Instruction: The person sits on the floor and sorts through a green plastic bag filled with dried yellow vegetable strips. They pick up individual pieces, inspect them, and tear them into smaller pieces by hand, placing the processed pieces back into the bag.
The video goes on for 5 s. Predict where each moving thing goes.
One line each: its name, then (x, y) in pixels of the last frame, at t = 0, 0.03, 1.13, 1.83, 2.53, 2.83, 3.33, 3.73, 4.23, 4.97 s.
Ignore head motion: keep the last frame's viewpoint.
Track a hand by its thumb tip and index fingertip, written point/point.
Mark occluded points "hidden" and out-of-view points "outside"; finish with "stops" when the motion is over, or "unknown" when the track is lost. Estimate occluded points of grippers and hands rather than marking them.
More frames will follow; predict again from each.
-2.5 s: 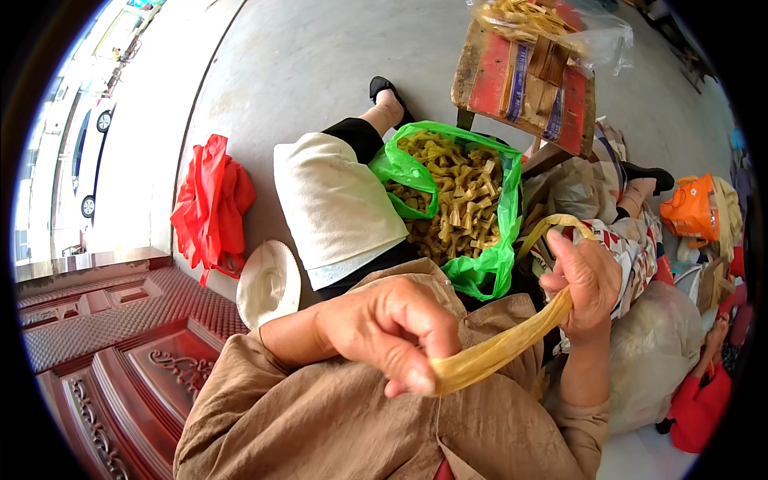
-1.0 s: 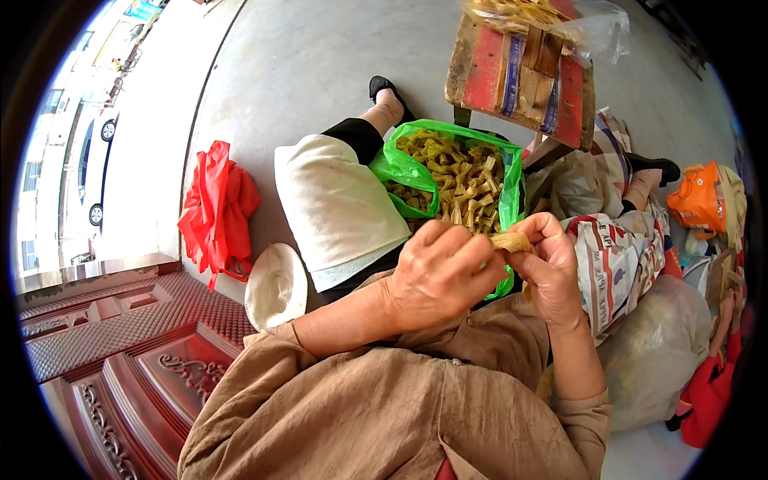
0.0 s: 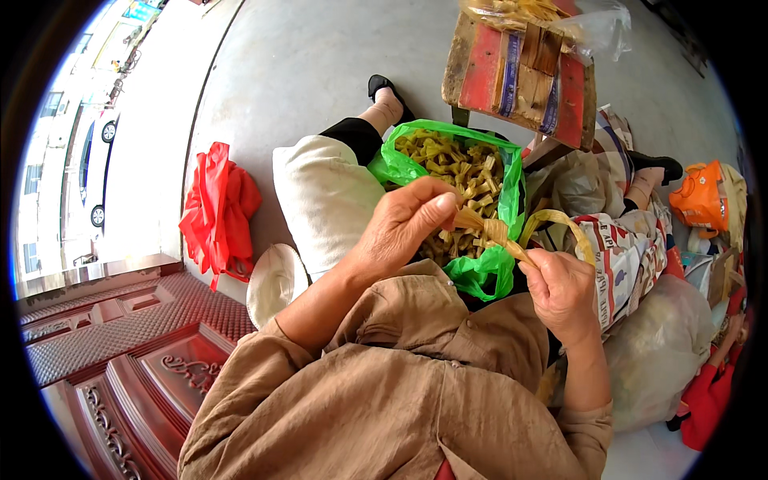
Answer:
long yellow dried strip: (523, 253) (524, 251) (573, 101) (530, 230) (500, 237) (517, 259) (517, 235) (508, 246) (519, 251) (507, 251)
left hand: (456, 204)/(460, 208) (455, 205)/(455, 198) (477, 74)/(476, 63) (459, 247)/(462, 273) (480, 278)/(488, 270) (490, 247)/(486, 242) (490, 256)/(492, 246) (496, 231)/(487, 244) (463, 206)/(468, 227) (472, 247)/(467, 233)
right hand: (520, 262)/(527, 252) (521, 261)/(529, 253) (586, 116)/(589, 111) (551, 209)/(551, 187) (505, 249)/(497, 257) (522, 264)/(511, 249) (517, 243)/(513, 206) (520, 244)/(513, 207) (524, 267)/(535, 257) (519, 260)/(527, 252)

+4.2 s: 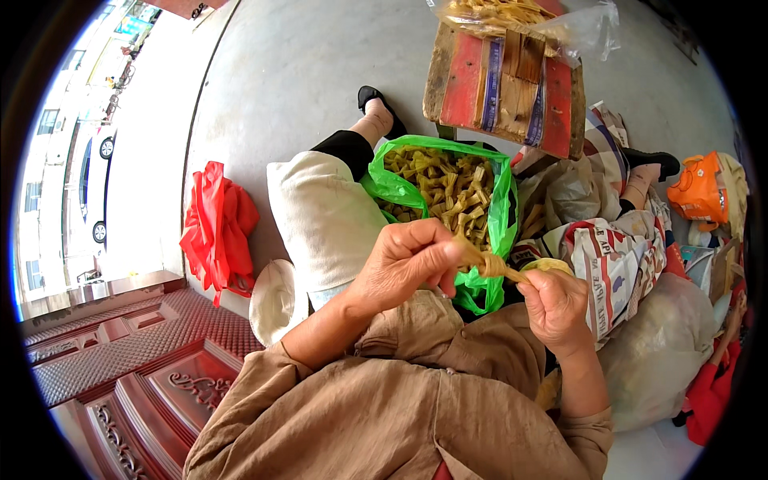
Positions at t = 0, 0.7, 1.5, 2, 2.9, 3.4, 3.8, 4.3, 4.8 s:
long yellow dried strip: (506, 271) (497, 268) (551, 171) (509, 282) (521, 276) (525, 264) (512, 259) (503, 268) (490, 295)
left hand: (447, 230)/(454, 250) (461, 265)/(456, 252) (441, 133)/(436, 122) (452, 304)/(455, 328) (488, 283)/(497, 277) (485, 286)/(494, 276) (497, 279)/(487, 268) (465, 231)/(460, 246) (464, 292)/(465, 280)
right hand: (513, 284)/(524, 275) (510, 275)/(517, 269) (567, 183)/(567, 169) (532, 257)/(538, 237) (535, 281)/(519, 281) (517, 263)/(519, 231) (503, 263)/(501, 223) (514, 282)/(520, 262) (498, 300)/(510, 298)

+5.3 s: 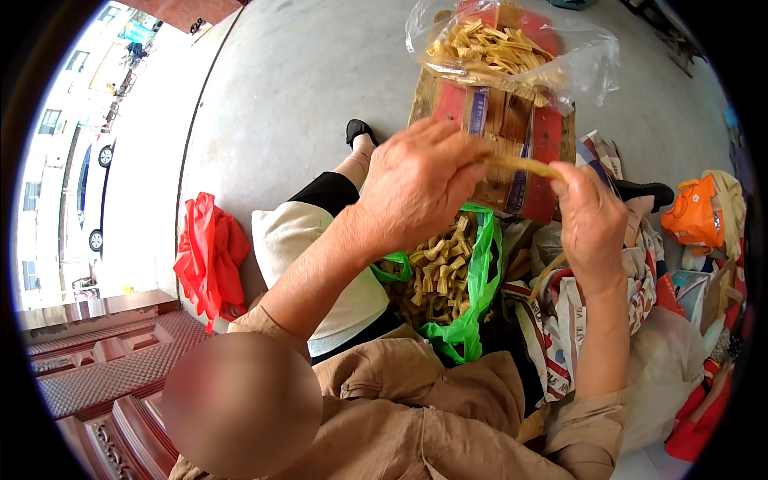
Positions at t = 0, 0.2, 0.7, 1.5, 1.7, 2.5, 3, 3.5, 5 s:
long yellow dried strip: (528, 167) (527, 143) (549, 250) (464, 301) (471, 315) (495, 331) (453, 439) (452, 369) (487, 338)
knotted yellow dried piece: hidden (484, 130) (469, 205) (443, 302) (441, 326) (446, 344) hidden hidden hidden
left hand: (476, 173)/(478, 154) (461, 129)/(458, 116) (429, 259)/(429, 244) (433, 302)/(445, 291) (426, 322)/(436, 315) (436, 355)/(450, 335) (413, 420)/(421, 410) (432, 362)/(435, 354) (453, 377)/(466, 371)
right hand: (551, 184)/(555, 168) (552, 158)/(558, 154) (537, 257)/(541, 253) (462, 307)/(462, 290) (444, 335)/(445, 324) (454, 347)/(447, 351) (432, 424)/(455, 420) (468, 350)/(464, 334) (491, 362)/(474, 346)

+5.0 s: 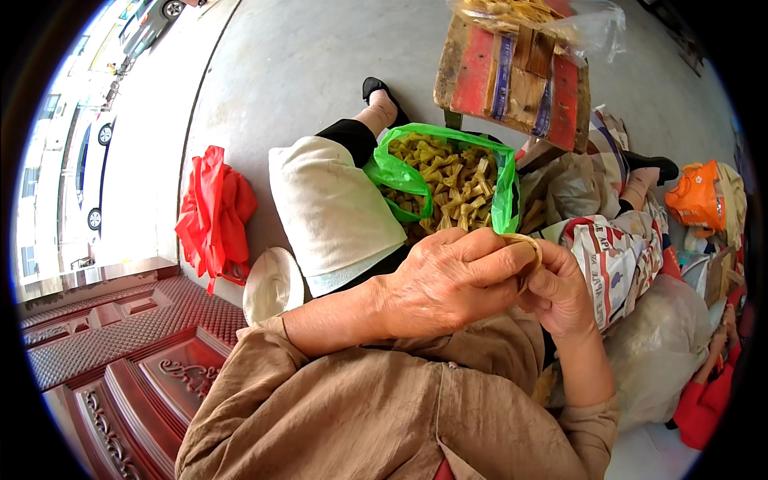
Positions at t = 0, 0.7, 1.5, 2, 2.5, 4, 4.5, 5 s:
long yellow dried strip: (526, 245) (527, 275) (510, 256) (514, 246) (493, 282) (457, 225) (505, 248) (508, 253)
left hand: (491, 292)/(507, 281) (502, 259)/(510, 250) (496, 253)/(489, 257) (458, 198)/(463, 184) (462, 269)/(462, 255) (436, 249)/(456, 255) (468, 291)/(479, 281) (469, 241)/(484, 230)
right hand: (533, 268)/(511, 258) (549, 280)/(529, 258) (512, 256)/(509, 226) (526, 260)/(529, 249) (508, 287)/(520, 285) (507, 249)/(501, 241) (503, 261)/(496, 271) (507, 264)/(506, 256)

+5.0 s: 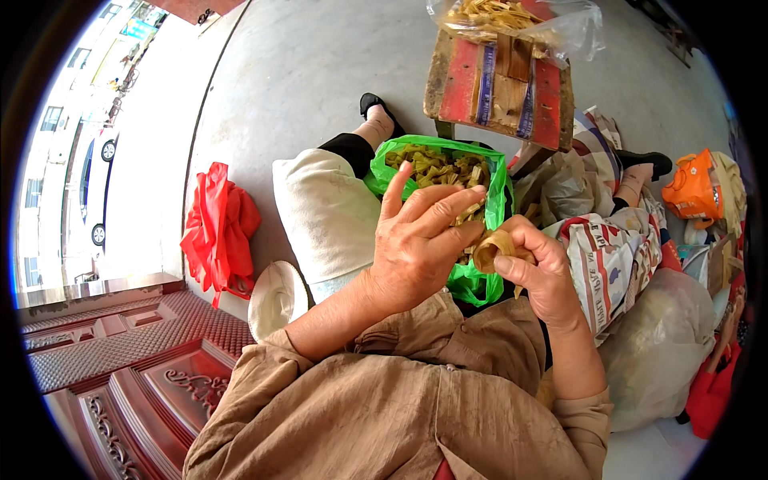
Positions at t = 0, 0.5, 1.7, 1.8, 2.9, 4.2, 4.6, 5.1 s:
long yellow dried strip: (498, 250) (503, 252) (490, 291) (490, 285) (516, 228) (489, 256) (497, 241) (487, 270)
left hand: (460, 241)/(474, 228) (492, 269)/(480, 264) (463, 277)/(454, 296) (460, 267)/(453, 278) (467, 265)/(466, 250) (462, 294)/(472, 282) (471, 284)/(482, 269) (464, 255)/(460, 256)
right hand: (498, 260)/(497, 252) (494, 258)/(491, 217) (505, 300)/(525, 307) (506, 299)/(522, 303) (517, 242)/(502, 225) (483, 268)/(488, 269) (506, 251)/(503, 248) (490, 274)/(490, 269)

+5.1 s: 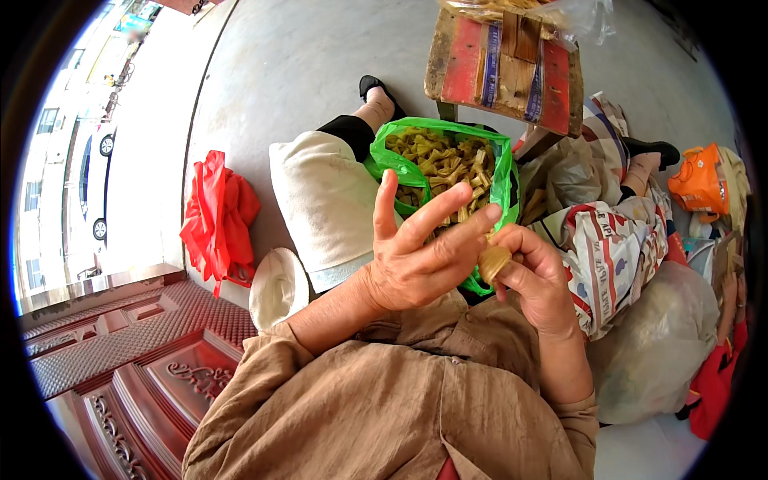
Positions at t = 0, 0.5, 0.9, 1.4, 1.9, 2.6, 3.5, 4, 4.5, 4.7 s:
long yellow dried strip: (493, 260) (505, 243) (496, 255) (518, 254) (490, 252) (473, 356) (516, 224) (565, 87) (502, 209) (490, 194)
knotted yellow dried piece: hidden hidden hidden hidden hidden hidden hidden (459, 53) (458, 200) (451, 207)
left hand: (469, 244)/(465, 245) (488, 266)/(484, 252) (491, 277)/(480, 272) (454, 216)/(469, 240) (453, 217)/(451, 227) (406, 321)/(409, 312) (478, 222)/(481, 202) (447, 57)/(448, 56) (424, 166)/(466, 186) (417, 173)/(459, 192)
right hand: (497, 266)/(496, 260) (509, 247)/(503, 216) (500, 242)/(492, 229) (538, 232)/(554, 223) (501, 268)/(514, 261) (509, 366)/(526, 363) (524, 240)/(535, 238) (567, 97)/(572, 92) (533, 189)/(497, 185) (513, 187)/(490, 176)

